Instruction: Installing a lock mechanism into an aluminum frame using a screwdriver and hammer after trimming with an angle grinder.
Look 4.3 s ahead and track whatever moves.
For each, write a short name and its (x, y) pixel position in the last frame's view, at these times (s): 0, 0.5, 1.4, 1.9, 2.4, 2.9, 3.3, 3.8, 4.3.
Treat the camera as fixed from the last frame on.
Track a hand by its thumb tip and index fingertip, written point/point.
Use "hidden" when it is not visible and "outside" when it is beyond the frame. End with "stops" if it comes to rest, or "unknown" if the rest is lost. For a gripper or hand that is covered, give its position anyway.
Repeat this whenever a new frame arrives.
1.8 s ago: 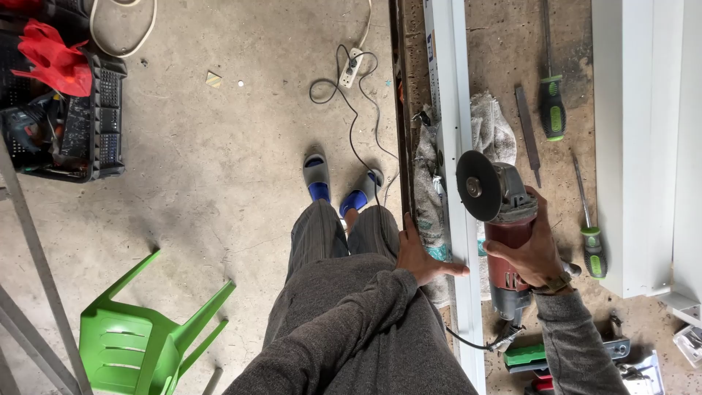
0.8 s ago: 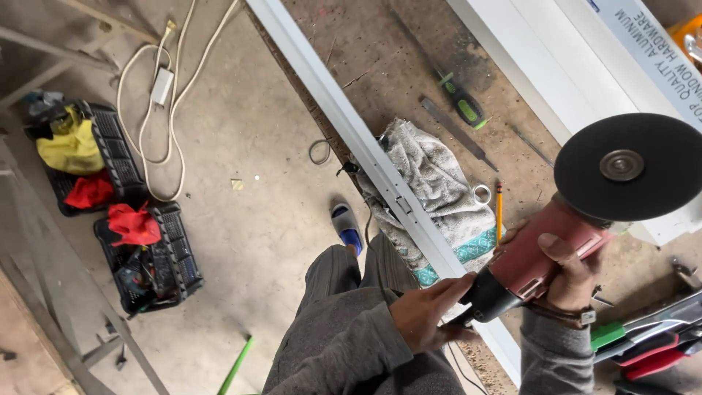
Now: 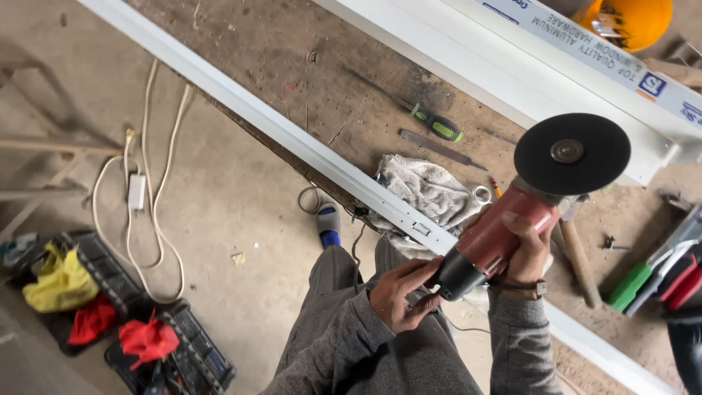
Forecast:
red angle grinder: (518, 217) (405, 220) (211, 31) (250, 6) (252, 2) (246, 1) outside stops
green and black screwdriver: (416, 111) (416, 111) (416, 111) (438, 113) (479, 273) (466, 315) (476, 293) (505, 271) (496, 277)
left hand: (441, 294)/(444, 260) (305, 298)/(349, 228) (182, 71)/(176, 20) (205, 17)/outside (214, 12)/outside (212, 15)/outside (295, 104)/(302, 89) (355, 204)/(370, 173) (357, 201)/(369, 174)
right hand: (505, 219)/(533, 199) (386, 223)/(411, 206) (430, 165)/(449, 138) (440, 121)/(444, 112) (470, 287)/(493, 286) (456, 327)/(481, 325) (474, 305)/(488, 301) (511, 281)/(519, 275) (502, 296)/(515, 278)

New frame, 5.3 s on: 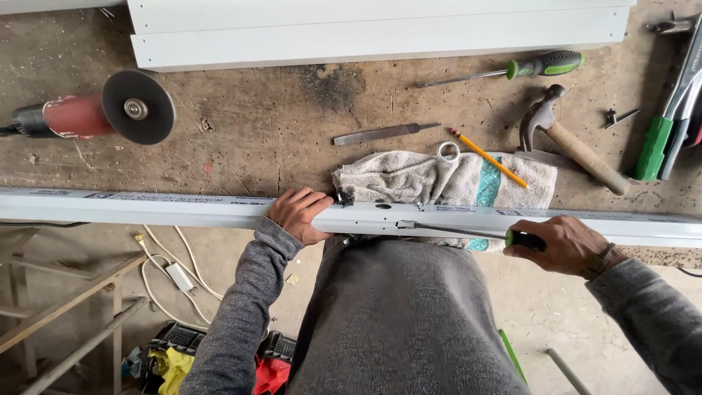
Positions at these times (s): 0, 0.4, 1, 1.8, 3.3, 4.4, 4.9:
green and black screwdriver: (505, 237) (502, 234) (527, 267) (343, 245) (326, 240) (311, 223) (307, 229)
left hand: (336, 231)/(330, 201) (335, 229)/(329, 200) (335, 231)/(330, 201) (366, 244)/(351, 221) (317, 256)/(299, 238) (311, 234)/(287, 219) (298, 237)/(284, 228)
right hand: (509, 253)/(512, 239) (507, 249)/(506, 230) (530, 286)/(545, 274) (494, 278)/(513, 218) (460, 245)/(468, 214) (454, 240)/(464, 210) (455, 241)/(467, 210)

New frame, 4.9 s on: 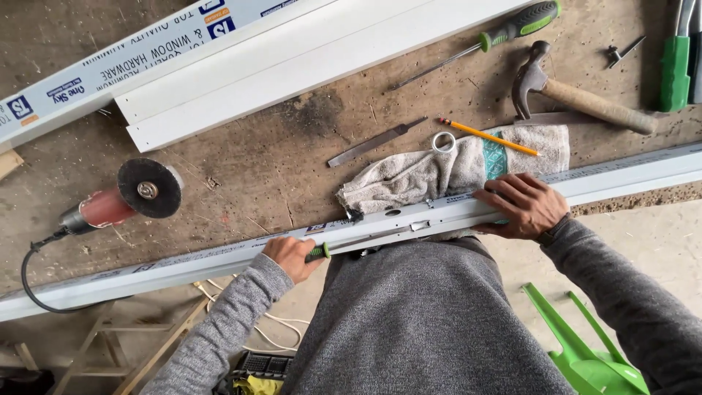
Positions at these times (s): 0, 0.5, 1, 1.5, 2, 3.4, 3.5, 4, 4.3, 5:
green and black screwdriver: (328, 250) (327, 253) (331, 255) (332, 259) (344, 251) (340, 248) (343, 247) (374, 242) (378, 238) (369, 227)
wooden-handled claw hammer: (577, 99) (577, 99) (577, 99) (577, 99) (577, 99) (577, 99) (577, 99) (577, 99) (569, 90) (615, 79)
left hand: (322, 260)/(307, 254) (320, 267)/(305, 257) (327, 267)/(308, 264) (332, 273)/(314, 260) (342, 263)/(319, 250) (347, 261)/(321, 249) (347, 261)/(321, 246) (372, 256)/(350, 237) (375, 253)/(352, 243) (356, 241)/(348, 217)
right hand: (473, 230)/(476, 196) (474, 227)/(479, 195) (474, 228)/(481, 197) (474, 229)/(482, 198) (473, 230)/(483, 199) (474, 227)/(479, 194) (475, 229)/(479, 195) (546, 131)/(568, 102) (556, 101)/(570, 81) (571, 96)/(636, 79)

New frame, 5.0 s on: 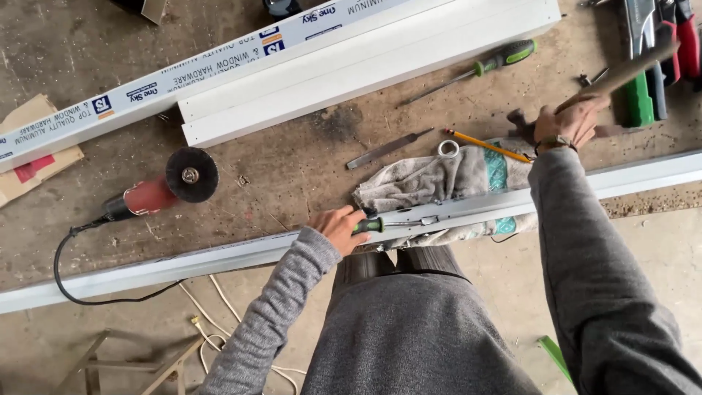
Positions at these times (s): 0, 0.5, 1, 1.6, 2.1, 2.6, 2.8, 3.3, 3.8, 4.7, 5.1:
green and black screwdriver: (381, 225) (386, 223) (390, 224) (381, 231) (381, 231) (381, 231) (386, 236) (390, 233) (382, 237) stops
wooden-handled claw hammer: (587, 99) (445, 289) (418, 266) (403, 245) (397, 245) (397, 243) (406, 244) (409, 239) (402, 243) stops
left hand: (368, 236)/(361, 216) (383, 230)/(360, 222) (383, 229)/(369, 213) (377, 242)/(357, 227) (377, 243)/(357, 232) (377, 244)/(355, 233) (381, 249)/(359, 239) (389, 244)/(367, 234) (382, 248)/(359, 239) (373, 246)/(352, 234) (377, 250)/(357, 246)
right hand: (552, 113)/(603, 97) (459, 319)/(458, 291) (419, 292)/(426, 265) (394, 253)/(410, 260) (388, 254)/(403, 262) (390, 253)/(404, 261) (398, 254)/(413, 263) (401, 250)/(415, 261) (395, 253)/(408, 255) stops

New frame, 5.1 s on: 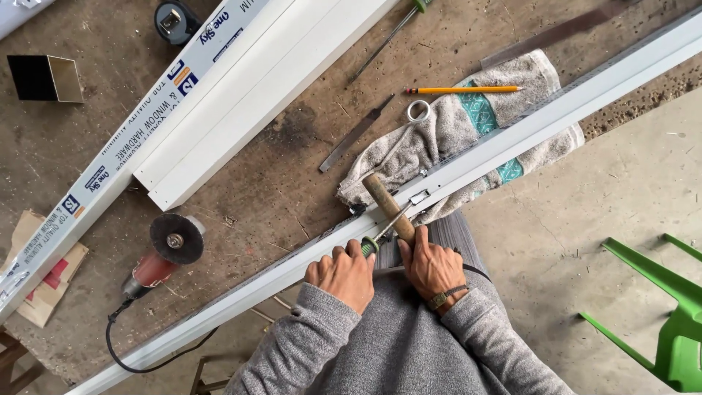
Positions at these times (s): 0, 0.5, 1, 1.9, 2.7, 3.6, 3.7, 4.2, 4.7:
green and black screwdriver: (372, 242) (365, 243) (371, 261) (375, 275) (381, 280) (407, 225) (390, 213) (337, 157) (497, 160)
wooden-handled claw hammer: (404, 228) (403, 228) (404, 227) (403, 228) (400, 232) (408, 173) (391, 161) (356, 94) (311, 148)
left hand: (373, 255)/(352, 257) (367, 255)/(343, 254) (371, 283)/(353, 278) (378, 293)/(358, 271) (386, 295)/(370, 278) (390, 265)/(384, 237) (371, 273)/(349, 229) (383, 191)/(349, 173) (304, 183)/(310, 185)
right hand: (401, 243)/(419, 236) (399, 242)/(418, 238) (399, 241)/(419, 237) (399, 241)/(417, 236) (398, 243)/(413, 238) (403, 220)/(389, 210) (378, 210)/(367, 200) (311, 152)/(307, 167) (507, 166)/(488, 153)

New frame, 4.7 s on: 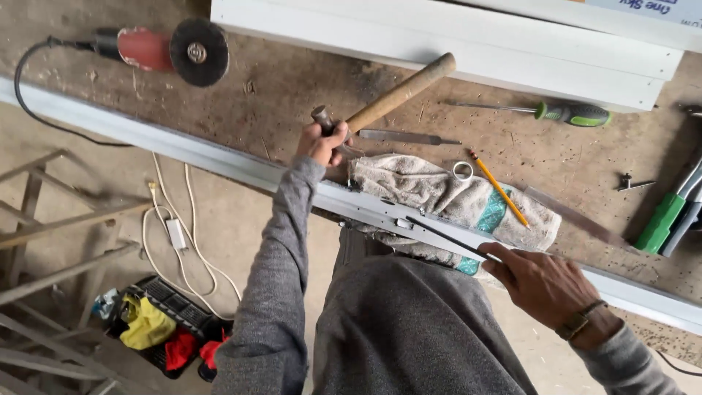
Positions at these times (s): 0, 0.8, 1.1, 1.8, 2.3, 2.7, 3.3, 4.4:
green and black screwdriver: (484, 256) (473, 236) (453, 281) (393, 308) (384, 308) (371, 301) (364, 293) (371, 299)
left hand: (347, 129)/(348, 135) (324, 153)/(324, 167) (325, 155)/(326, 167) (344, 179)/(330, 185) (361, 203)/(354, 190) (359, 224)/(362, 191) stops
right hand: (488, 266)/(482, 245) (488, 242)/(495, 246) (460, 286)/(458, 305) (395, 299)/(383, 311) (390, 305)/(372, 291) (364, 300)/(372, 278) (366, 294)/(365, 269) (375, 301)/(370, 273)

